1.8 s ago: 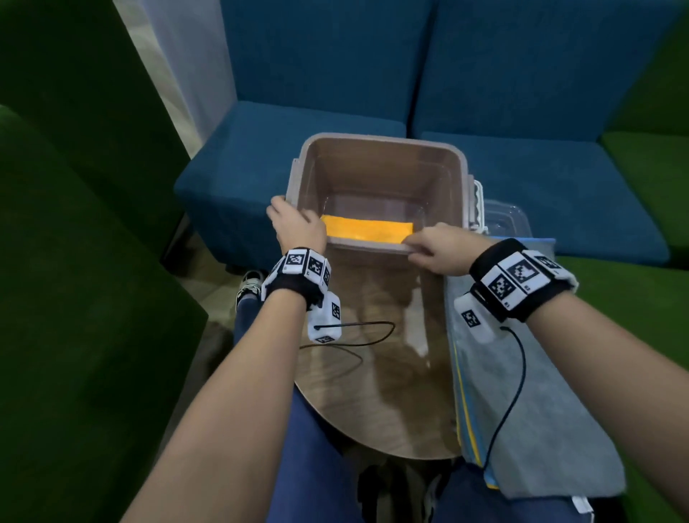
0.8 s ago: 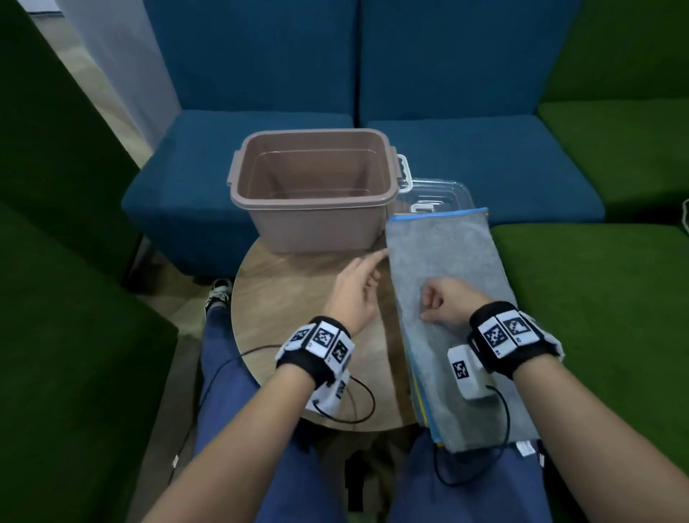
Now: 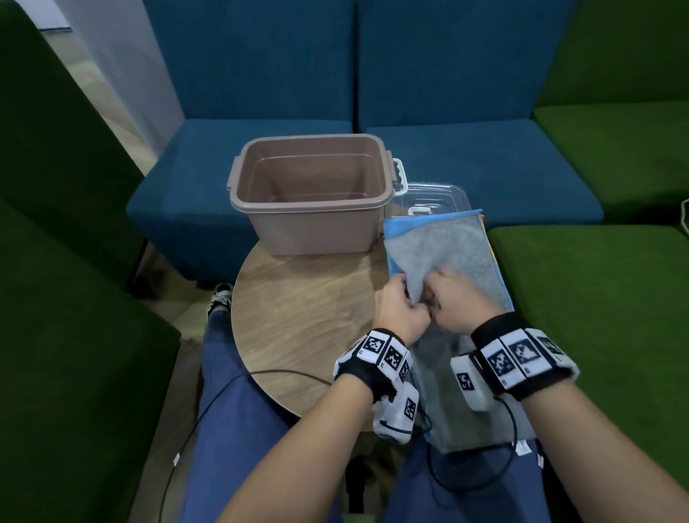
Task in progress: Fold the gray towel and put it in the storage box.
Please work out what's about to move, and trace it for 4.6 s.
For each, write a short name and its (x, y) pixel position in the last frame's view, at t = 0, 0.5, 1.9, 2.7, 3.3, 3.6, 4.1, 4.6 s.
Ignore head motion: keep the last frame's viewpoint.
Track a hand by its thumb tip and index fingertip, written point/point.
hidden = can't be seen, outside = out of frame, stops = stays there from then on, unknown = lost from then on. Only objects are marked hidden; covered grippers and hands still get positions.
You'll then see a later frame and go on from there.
gray towel: (452, 321) (399, 333) (349, 307) (363, 302) (357, 307) (352, 302) stops
left hand: (415, 303)/(417, 284) (370, 278)/(399, 257) (276, 270)/(276, 244) (338, 338)/(303, 284) (393, 341)/(383, 275) (348, 341)/(313, 274) (329, 341)/(278, 281) (313, 321)/(263, 273)
right hand: (430, 305)/(425, 293) (404, 277)/(403, 264) (415, 260)/(427, 237) (423, 289)/(436, 258) (383, 323)/(393, 266) (383, 310)/(394, 265) (397, 308)/(404, 266) (439, 272)/(441, 287)

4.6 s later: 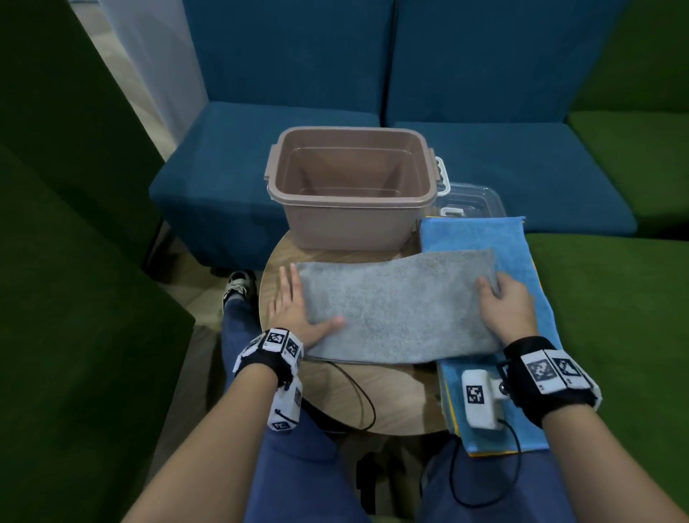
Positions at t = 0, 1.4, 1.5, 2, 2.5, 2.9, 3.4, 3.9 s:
gray towel: (396, 308) (337, 307) (337, 308) (348, 308) (340, 308) (341, 308) (347, 312) (334, 320)
left hand: (345, 319)/(294, 266) (297, 303)/(286, 278) (298, 305)/(286, 279) (357, 323)/(342, 280) (338, 360)/(315, 288) (319, 330)/(298, 284) (313, 335)/(294, 323) (297, 308)/(328, 296)
right hand: (481, 278)/(482, 294) (330, 307)/(341, 275) (347, 302)/(358, 273) (362, 299)/(375, 272) (355, 291)/(367, 260) (352, 303)/(363, 269) (368, 316)/(383, 288) (354, 271)/(349, 263)

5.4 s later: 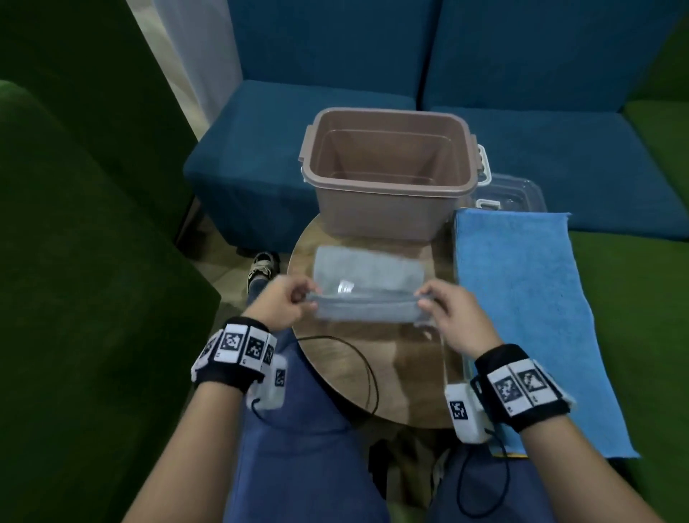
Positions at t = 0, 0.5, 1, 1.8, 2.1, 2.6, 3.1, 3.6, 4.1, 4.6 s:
gray towel: (368, 286) (371, 319) (375, 325) (371, 322) (380, 324) (371, 309) (373, 312) (376, 316) (386, 296) (400, 281)
left hand: (313, 306)/(320, 296) (330, 280)/(324, 286) (337, 282)/(326, 282) (338, 281)/(324, 282) (363, 283)/(361, 263) (381, 315)/(377, 278) (373, 313)/(349, 267) (358, 353)/(347, 268) (346, 300)/(349, 291) (335, 246)/(337, 264)
right hand: (420, 300)/(416, 301) (418, 301)/(419, 299) (417, 322)/(426, 315) (399, 327)/(402, 295) (399, 323)/(405, 295) (380, 312)/(387, 281) (388, 314)/(398, 279) (389, 346)/(396, 303) (430, 293)/(427, 290) (450, 252)/(454, 248)

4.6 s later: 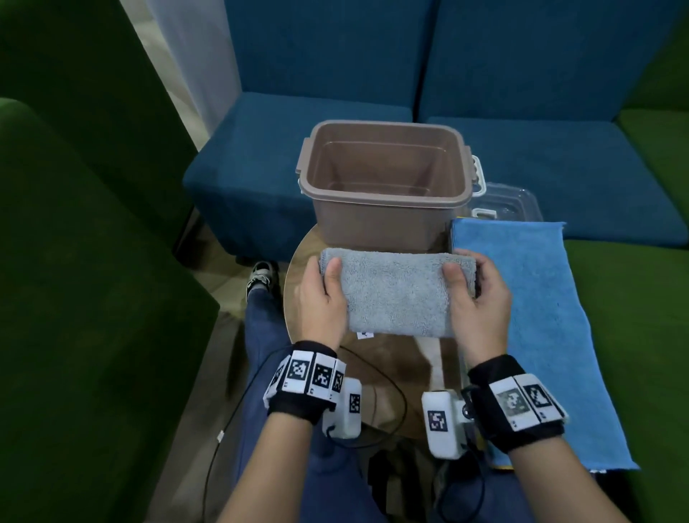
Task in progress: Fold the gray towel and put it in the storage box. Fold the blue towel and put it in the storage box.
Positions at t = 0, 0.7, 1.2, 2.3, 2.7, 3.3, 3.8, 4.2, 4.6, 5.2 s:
taupe plastic storage box: (385, 184) (375, 185) (384, 199) (395, 214) (387, 193) (392, 194) stops
gray towel: (396, 292) (497, 161) (342, 198) (377, 242) (381, 220) hidden hidden hidden hidden hidden
blue towel: (531, 334) (531, 334) (531, 334) (531, 334) (531, 334) (531, 334) (531, 334) (528, 339) (530, 341) (463, 343)
left hand: (332, 258)/(333, 275) (357, 229)/(358, 213) (361, 287)/(359, 289) (354, 305)/(365, 293) (365, 246)/(372, 235) (368, 234)/(383, 199) (482, 352)/(470, 347) (489, 373)/(478, 344) (489, 366)/(462, 318) (403, 305)/(399, 305)
right hand: (446, 263)/(450, 259) (509, 131)/(512, 127) (342, 174)/(348, 173) (399, 237)/(400, 225) (386, 196)/(389, 197) (429, 217)/(423, 209) (476, 335)/(490, 333) (475, 332)/(486, 331) (478, 333)/(486, 328) (482, 294)/(498, 292)

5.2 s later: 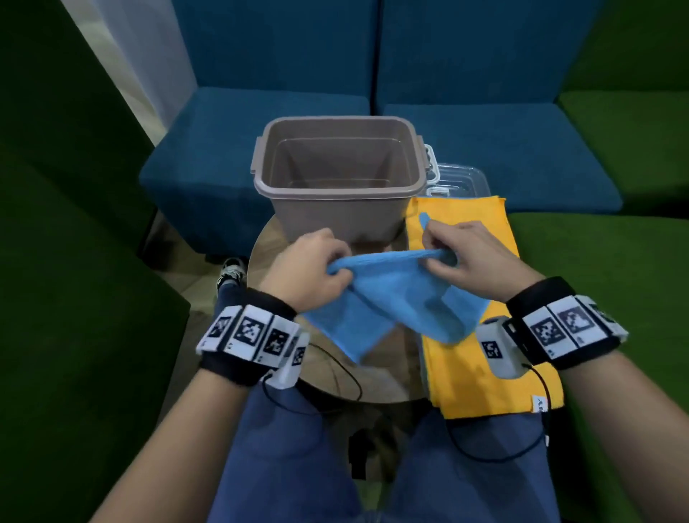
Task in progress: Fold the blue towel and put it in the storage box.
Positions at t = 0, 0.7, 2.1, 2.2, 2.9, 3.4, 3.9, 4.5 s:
blue towel: (393, 293) (360, 262) (364, 280) (365, 282) (366, 281) (363, 278) (347, 312) (353, 308)
left hand: (350, 273)/(348, 274) (217, 228)/(220, 232) (264, 320)/(271, 318) (268, 326)/(273, 325) (271, 332)/(276, 329) (265, 310)/(275, 299) (281, 282)/(271, 280) (380, 350)/(368, 328)
right hand: (425, 258)/(438, 255) (487, 217)/(489, 223) (464, 315)/(452, 316) (464, 322)/(451, 323) (456, 326)/(448, 320) (459, 292)/(453, 286) (463, 243)/(463, 241) (446, 241)/(449, 243)

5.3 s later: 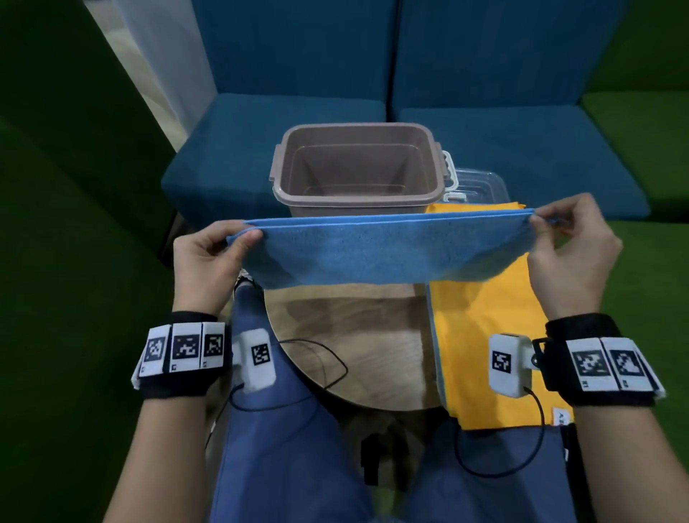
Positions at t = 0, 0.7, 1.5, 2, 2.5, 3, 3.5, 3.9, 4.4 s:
blue towel: (388, 248) (383, 254) (376, 285) (370, 299) (372, 294) (375, 299) (371, 310) stops
left hand: (258, 234)/(256, 229) (239, 232)/(241, 225) (265, 320)/(264, 318) (304, 320)/(291, 309) (397, 330)/(363, 268) (359, 338)/(317, 269) (411, 298)/(404, 272) (330, 278)/(308, 253) (414, 303)/(403, 264)
right hand: (537, 218)/(540, 217) (527, 225)/(513, 219) (490, 314)/(483, 313) (446, 302)/(443, 294) (420, 290)/(427, 259) (455, 271)/(448, 253) (422, 296)/(424, 266) (420, 296)/(423, 267) (414, 301)/(424, 267)

